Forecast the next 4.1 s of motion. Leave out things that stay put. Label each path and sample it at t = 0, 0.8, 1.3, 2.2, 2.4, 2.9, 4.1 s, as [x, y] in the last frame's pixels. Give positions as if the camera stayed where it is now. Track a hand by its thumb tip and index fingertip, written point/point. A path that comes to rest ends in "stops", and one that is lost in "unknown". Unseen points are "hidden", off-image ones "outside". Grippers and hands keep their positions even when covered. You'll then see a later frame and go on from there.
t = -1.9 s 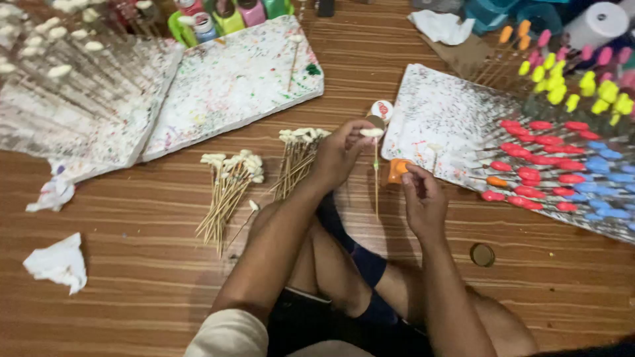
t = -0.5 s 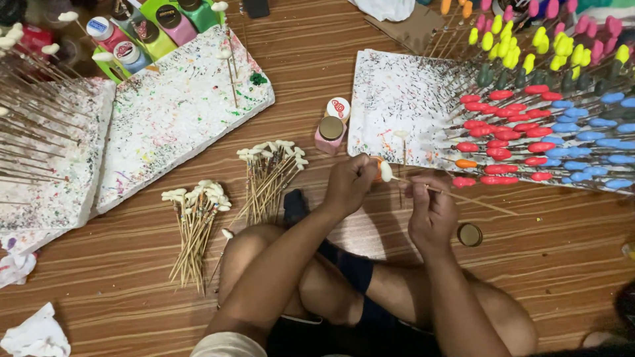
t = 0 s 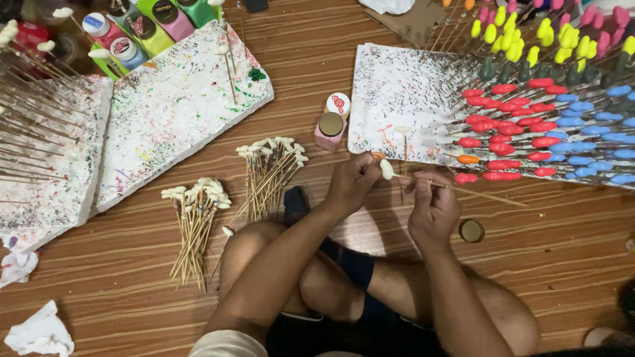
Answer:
orange paint jar: [377, 161] [377, 168] [374, 172] [367, 169] stops
wooden skewer with small figurine tip: [442, 185] [453, 174] [447, 175] [408, 177] [401, 179] [391, 178] [400, 188]
left hand: [380, 167]/[375, 180] [365, 169]/[373, 174] [382, 180]/[369, 171] [381, 182]/[388, 180] [381, 195]/[387, 199] [378, 193]/[382, 198] [384, 177]/[386, 178]
right hand: [424, 180]/[419, 175] [455, 173]/[447, 166] [452, 177]/[448, 166] [408, 179]/[403, 172] [398, 181]/[393, 175] [392, 180]/[386, 177] [398, 187]/[392, 182]

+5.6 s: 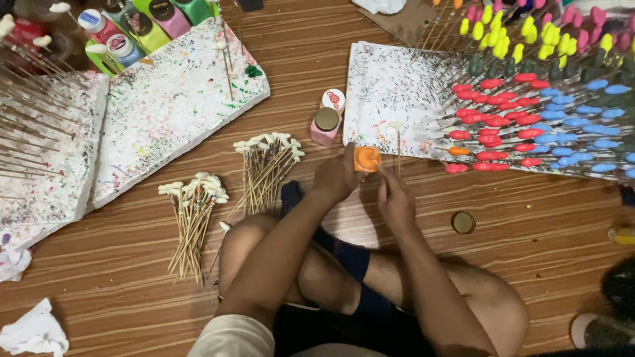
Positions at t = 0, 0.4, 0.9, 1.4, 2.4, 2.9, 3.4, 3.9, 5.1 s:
wooden skewer with small figurine tip: [381, 172] [383, 169] [382, 169] [393, 168] [383, 169] [393, 167] [382, 168] [393, 166] [391, 167]

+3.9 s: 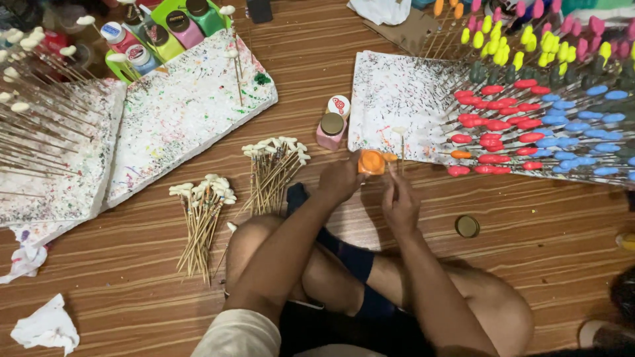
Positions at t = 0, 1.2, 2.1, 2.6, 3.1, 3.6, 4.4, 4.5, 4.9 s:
left hand: [363, 175]/[358, 152] [363, 174]/[357, 152] [360, 174]/[356, 152] [360, 174]/[356, 152] [360, 169]/[352, 158] [390, 184]/[394, 175] [389, 187]/[391, 173] [385, 183]/[388, 170] [388, 184]/[388, 185]
right hand: [392, 184]/[390, 174] [388, 181]/[386, 172] [390, 184]/[388, 171] [385, 183]/[380, 173] [387, 183]/[386, 167] [391, 181]/[389, 167] [391, 188]/[391, 172] [388, 187]/[399, 169] [392, 186]/[392, 187]

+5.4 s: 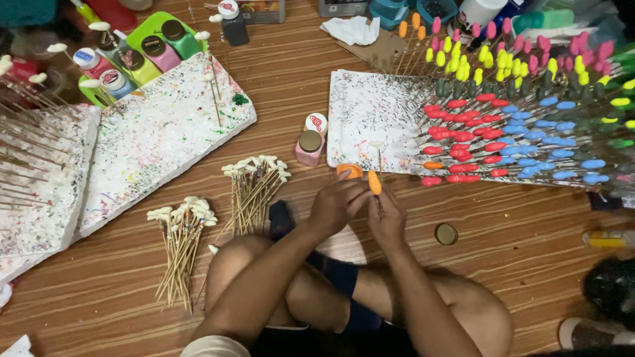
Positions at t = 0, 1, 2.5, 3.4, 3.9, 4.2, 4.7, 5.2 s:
wooden skewer with small figurine tip: [375, 192] [367, 72] [386, 56] [387, 55] [378, 55] stops
left hand: [372, 193]/[371, 186] [371, 81]/[373, 75] [383, 64]/[384, 58] [385, 64]/[385, 57] [372, 78]/[370, 72] [335, 104]/[335, 94] [249, 139]/[248, 129] [262, 158]/[265, 161]
right hand: [372, 196]/[367, 188] [378, 161]/[394, 150] [378, 161]/[392, 151] [378, 161]/[392, 150] [380, 161]/[390, 150] [381, 162]/[388, 151] [380, 172]/[380, 159] [379, 168]/[378, 156]

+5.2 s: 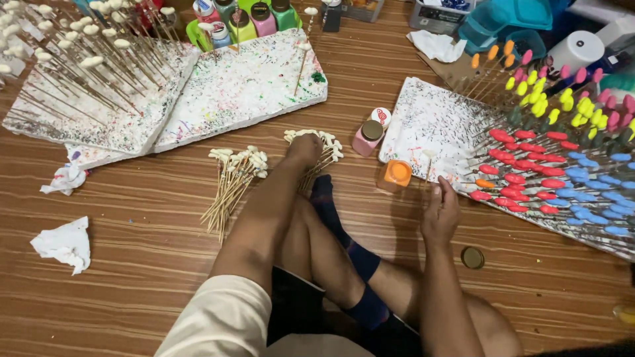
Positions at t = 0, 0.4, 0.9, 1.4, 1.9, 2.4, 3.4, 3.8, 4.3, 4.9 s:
wooden skewer with white figurine tip: hidden hidden hidden hidden hidden hidden hidden hidden [335, 144] [420, 202]
left hand: [318, 145]/[318, 148] [318, 151]/[315, 151] [323, 153]/[318, 149] [327, 152]/[318, 148] [324, 154]/[316, 150] [326, 154]/[318, 152] [320, 150]/[316, 149] [324, 151]/[320, 151] [353, 137]/[347, 136] [427, 199]/[448, 193]
right hand: [438, 188]/[439, 176] [440, 191]/[442, 179] [423, 198]/[429, 186] [405, 194]/[419, 182] [408, 193]/[420, 182] [410, 194]/[422, 182] [413, 193]/[423, 181] [413, 193]/[424, 182] [415, 192]/[426, 180] [416, 209]/[419, 201]

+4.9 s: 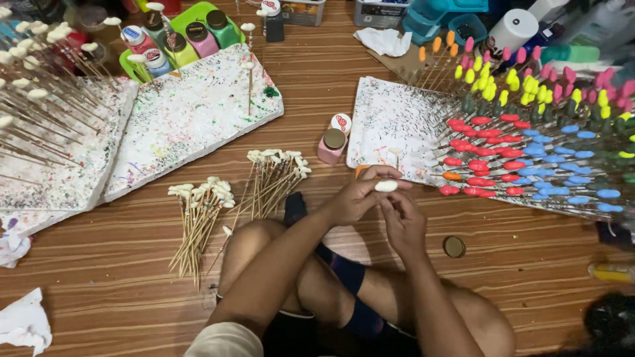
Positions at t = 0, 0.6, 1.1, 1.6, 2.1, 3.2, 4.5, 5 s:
wooden skewer with white figurine tip: [385, 196] [390, 189] [386, 188] [384, 188] [385, 188] [390, 191] [388, 196] [397, 187]
left hand: [389, 193]/[408, 183] [383, 179]/[391, 161] [383, 172]/[388, 157] [381, 173]/[384, 169] [382, 173]/[373, 164] [370, 163]/[374, 158] [379, 172]/[380, 156] [376, 174]/[374, 169]
right hand: [383, 203]/[385, 194] [387, 198]/[391, 194] [385, 198]/[388, 194] [381, 198]/[385, 194] [380, 199]/[385, 194] [385, 198]/[387, 193] [394, 200]/[398, 183] [404, 194]/[400, 185]

